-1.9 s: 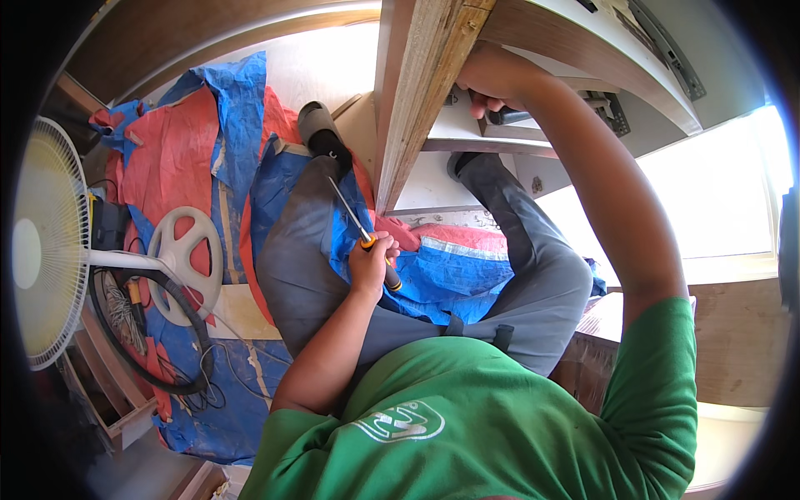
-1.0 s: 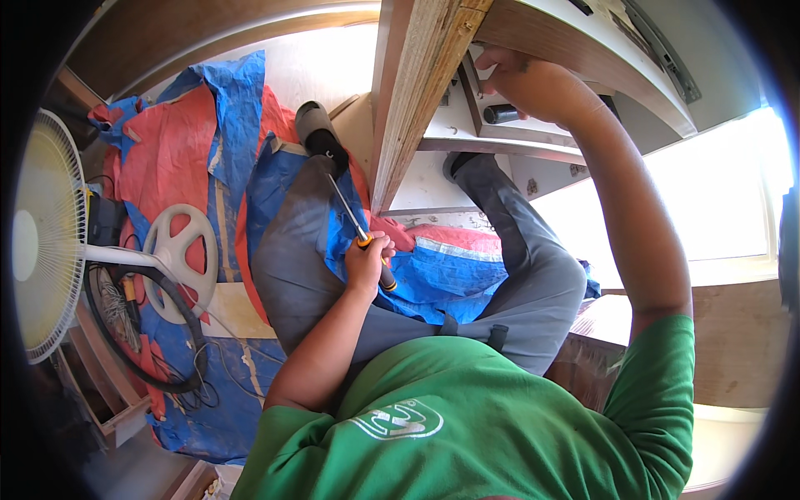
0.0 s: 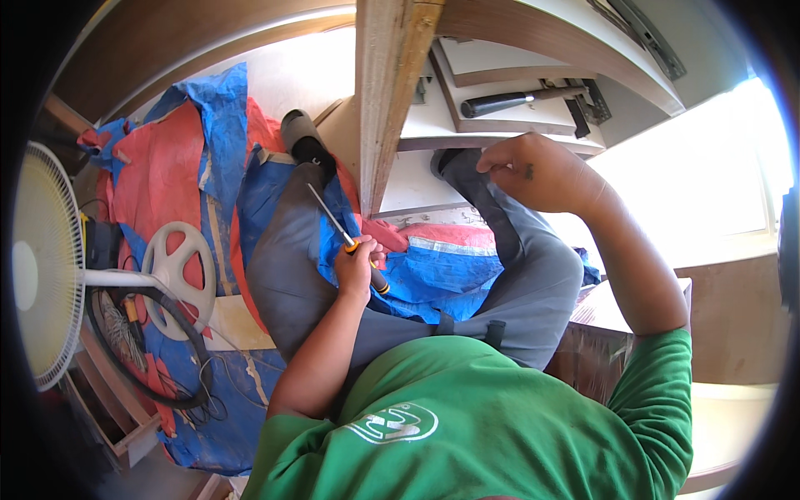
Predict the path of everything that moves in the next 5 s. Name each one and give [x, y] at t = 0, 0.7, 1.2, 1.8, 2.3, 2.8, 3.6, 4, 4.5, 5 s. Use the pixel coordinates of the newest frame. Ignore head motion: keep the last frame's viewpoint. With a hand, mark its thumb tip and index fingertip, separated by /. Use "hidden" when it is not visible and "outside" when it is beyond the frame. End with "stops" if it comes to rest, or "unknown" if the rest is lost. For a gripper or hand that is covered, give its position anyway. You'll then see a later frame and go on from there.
chisel with black and yellow handle: [348, 240] [343, 242] [342, 243] [341, 245] [396, 246] [462, 232] [488, 213] [495, 173] stops
left hand: [371, 240]/[369, 237] [364, 242]/[362, 240] [363, 243]/[361, 241] [363, 238]/[362, 239] [431, 246]/[440, 233] [457, 206]/[473, 204] [479, 188]/[486, 206] [486, 150]/[491, 169] [474, 145]/[484, 171] [476, 146]/[492, 174]
right hand: [505, 174]/[488, 169] [543, 145]/[533, 102] [511, 172]/[511, 168] [470, 247]/[458, 239] [446, 295]/[437, 256] [511, 275]/[508, 251] [521, 252]/[529, 247] [536, 196]/[555, 197] [531, 189]/[552, 188] [539, 194]/[563, 194]

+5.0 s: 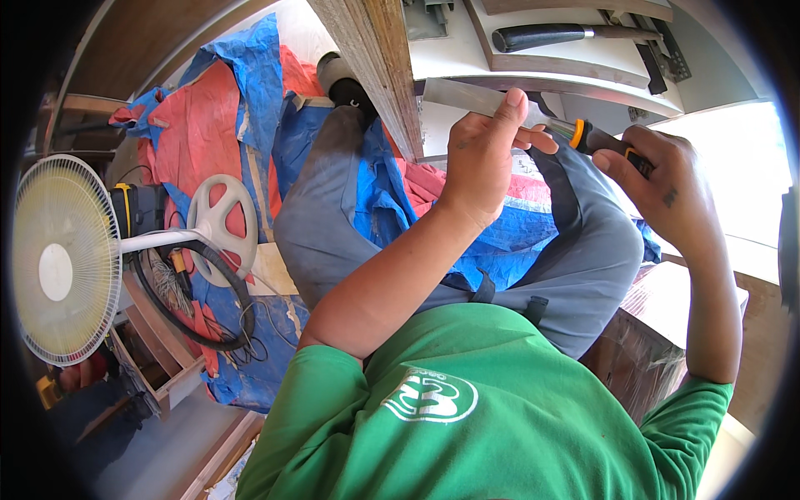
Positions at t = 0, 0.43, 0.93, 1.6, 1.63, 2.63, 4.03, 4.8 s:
chisel with black and yellow handle: [542, 121] [536, 113] [538, 112] [588, 143] [595, 146] [603, 168] [595, 191] [576, 189]
left hand: [515, 89]/[541, 126] [503, 81]/[534, 117] [503, 82]/[531, 112] [484, 160]/[485, 162] [467, 149]/[467, 148] [462, 140]/[464, 125] [456, 125]/[459, 92] [470, 130]/[442, 69]
right hand: [599, 160]/[631, 165] [597, 154]/[629, 156] [595, 148]/[632, 153] [632, 181]/[661, 191] [635, 183]/[663, 193] [642, 211]/[664, 214] [623, 239]/[634, 250] [598, 239]/[602, 249]

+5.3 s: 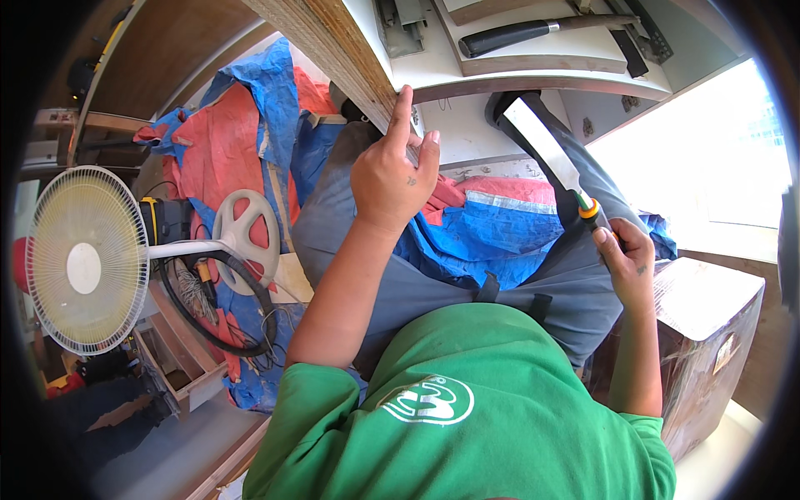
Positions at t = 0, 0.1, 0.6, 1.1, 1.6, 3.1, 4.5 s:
chisel with black and yellow handle: [571, 182] [569, 183] [569, 184] [567, 166] [553, 126] [526, 106] [574, 177]
left hand: [435, 139]/[405, 88] [437, 137]/[403, 87] [452, 128]/[428, 78] [488, 155]/[481, 158] [524, 109]/[536, 128] [494, 94]/[511, 112] [437, 112]/[431, 105]
right hand: [594, 230]/[599, 239] [593, 231]/[598, 239] [590, 231]/[597, 241] [596, 213]/[607, 229] [598, 162]/[625, 176] [586, 133]/[619, 140] [604, 215]/[616, 237]

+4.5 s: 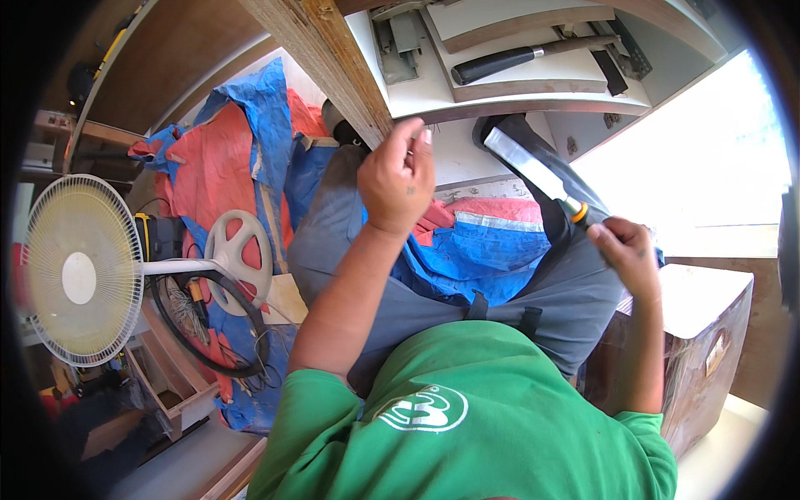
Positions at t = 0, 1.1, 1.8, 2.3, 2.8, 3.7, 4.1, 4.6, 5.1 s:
chisel with black and yellow handle: [559, 194] [499, 228] [497, 229] [502, 229] [509, 225] [506, 226] [505, 227] stops
left hand: [430, 136]/[424, 129] [407, 230]/[405, 212] [330, 244]/[307, 229] [401, 240]/[386, 244] [338, 235]/[312, 223] [335, 234]/[311, 225] [341, 237]/[327, 225] [349, 258]/[341, 250] [432, 175]/[425, 194]
right hand: [588, 227]/[601, 248] [519, 242]/[539, 245] [514, 244]/[534, 243] [521, 241]/[542, 242] [526, 233]/[547, 235] [527, 235]/[549, 237] [525, 237]/[547, 239] [518, 243]/[538, 246] [517, 242]/[535, 246]

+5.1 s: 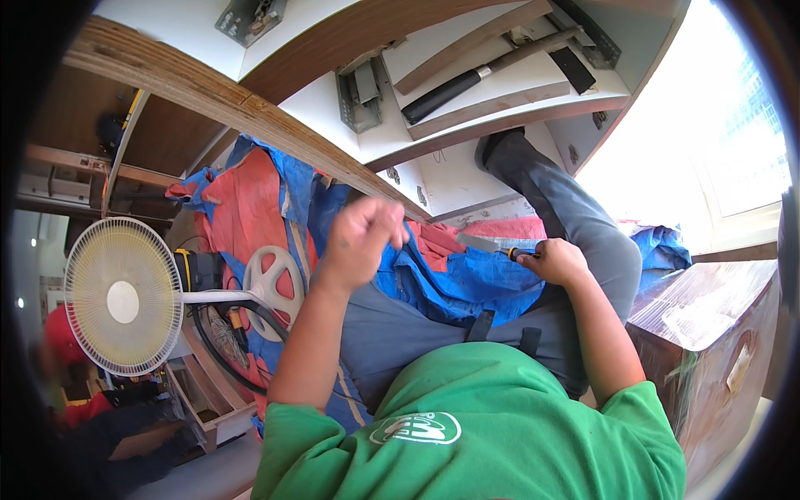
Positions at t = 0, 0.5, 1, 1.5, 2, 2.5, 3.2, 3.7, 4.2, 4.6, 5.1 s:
left hand: [399, 211]/[398, 228] [446, 22]/[461, 17] [451, 12]/[462, 15] [337, 56]/[355, 50] [282, 97]/[334, 66] [275, 101]/[341, 67] [272, 102]/[337, 70] [254, 95]/[343, 87] [282, 57]/[367, 76] [375, 101]/[329, 56] [387, 96]/[329, 32]

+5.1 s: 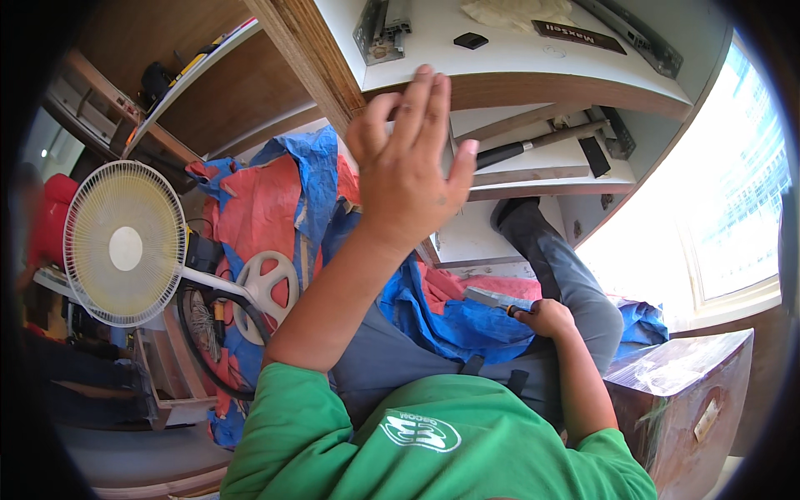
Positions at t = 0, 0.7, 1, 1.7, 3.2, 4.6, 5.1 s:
left hand: [464, 146]/[442, 83] [455, 142]/[441, 84] [437, 146]/[421, 82] [602, 130]/[621, 81] [585, 80]/[602, 74] [593, 70]/[603, 73] [601, 99]/[610, 68]

